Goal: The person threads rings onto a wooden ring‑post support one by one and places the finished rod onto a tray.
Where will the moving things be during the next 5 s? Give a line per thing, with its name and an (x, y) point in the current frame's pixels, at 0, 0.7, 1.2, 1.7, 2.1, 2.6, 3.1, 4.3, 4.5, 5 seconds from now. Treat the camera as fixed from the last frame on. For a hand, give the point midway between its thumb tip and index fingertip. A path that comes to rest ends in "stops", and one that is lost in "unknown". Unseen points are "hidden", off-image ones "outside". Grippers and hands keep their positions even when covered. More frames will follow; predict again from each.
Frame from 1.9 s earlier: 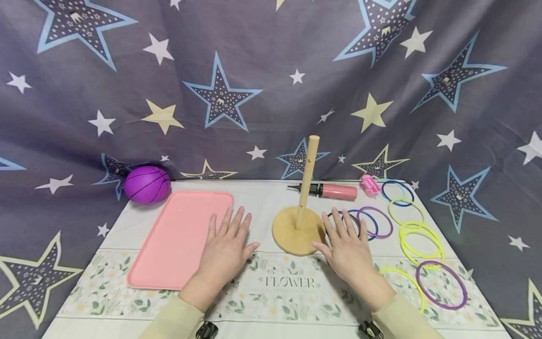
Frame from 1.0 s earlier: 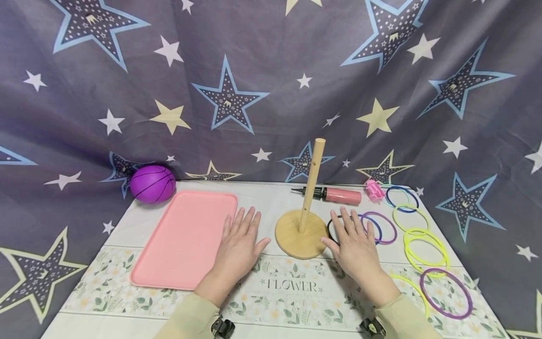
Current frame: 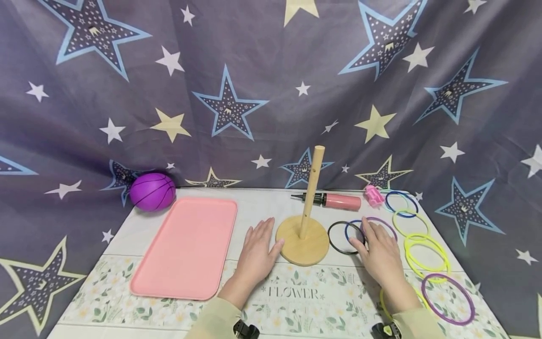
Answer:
small purple ring: (379, 233) (379, 233) (379, 233) (379, 233) (380, 233) (379, 231) (375, 226) (364, 208) (363, 205) (360, 197)
left hand: (273, 228) (276, 233) (277, 236) stops
right hand: (351, 227) (361, 230) (362, 239) (363, 243) (364, 244) (367, 239) (373, 232) (377, 207) (379, 202) (380, 191)

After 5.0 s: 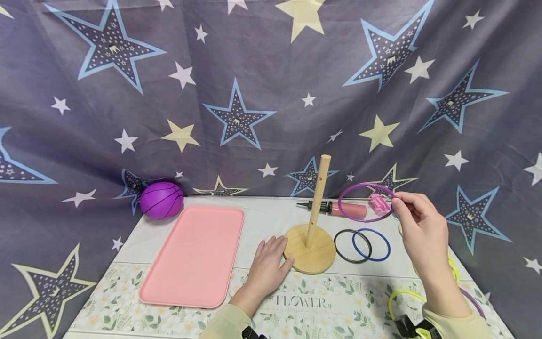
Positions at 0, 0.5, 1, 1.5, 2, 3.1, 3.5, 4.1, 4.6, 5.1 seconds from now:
small purple ring: (367, 202) (354, 190) (334, 178) (328, 174) (327, 179) (319, 209) (315, 220) (311, 232) (310, 238) (310, 240)
right hand: (386, 197) (372, 184) (354, 175) (346, 173) (342, 179) (332, 208) (327, 218) (321, 228) (319, 232) (319, 234)

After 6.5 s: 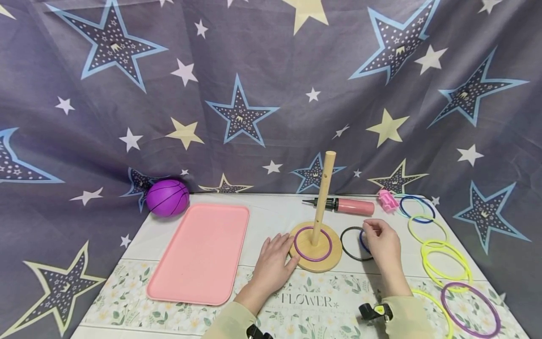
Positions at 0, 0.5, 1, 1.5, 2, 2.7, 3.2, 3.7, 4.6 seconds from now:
small blue ring: (378, 243) (378, 243) (378, 243) (378, 243) (379, 243) (377, 244) (378, 245) (384, 236) (395, 213)
right hand: (359, 222) (376, 225) (388, 229) (390, 233) (391, 237) (390, 240) (390, 241) (399, 232) (409, 212)

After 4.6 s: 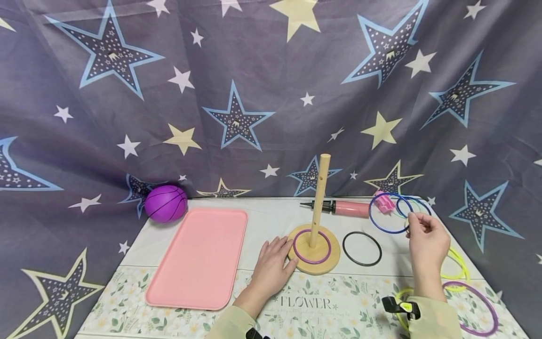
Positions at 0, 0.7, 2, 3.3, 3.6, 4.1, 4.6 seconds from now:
small blue ring: (390, 213) (379, 204) (345, 174) (323, 188) (322, 197) (321, 209) (320, 221)
right hand: (405, 213) (395, 203) (362, 169) (338, 184) (336, 193) (333, 205) (332, 215)

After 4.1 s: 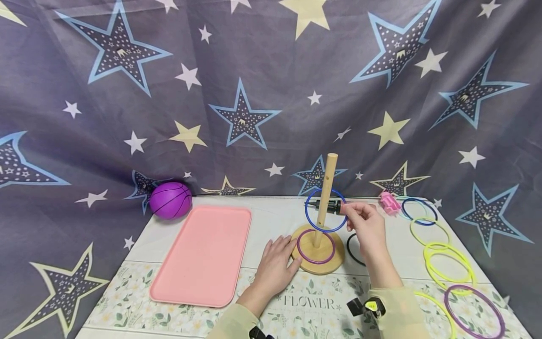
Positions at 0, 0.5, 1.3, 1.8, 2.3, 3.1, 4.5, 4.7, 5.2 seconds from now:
small blue ring: (326, 209) (325, 220) (322, 235) (320, 241) (319, 246) stops
right hand: (338, 205) (337, 215) (332, 229) (330, 234) (329, 236) (365, 223) (374, 237) (374, 239) (374, 241)

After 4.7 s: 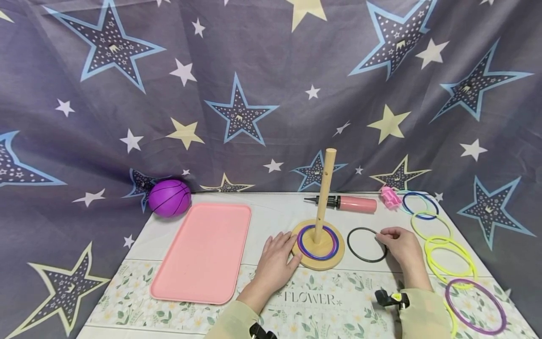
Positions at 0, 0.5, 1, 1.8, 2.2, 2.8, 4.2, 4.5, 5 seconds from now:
small black ring: (367, 245) (367, 245) (368, 247) (368, 244) (367, 241) (369, 226) (341, 168) (332, 167) (333, 185)
right hand: (374, 234) (374, 237) (374, 237) (375, 235) (375, 233) (375, 217) (350, 154) (345, 154) (343, 173)

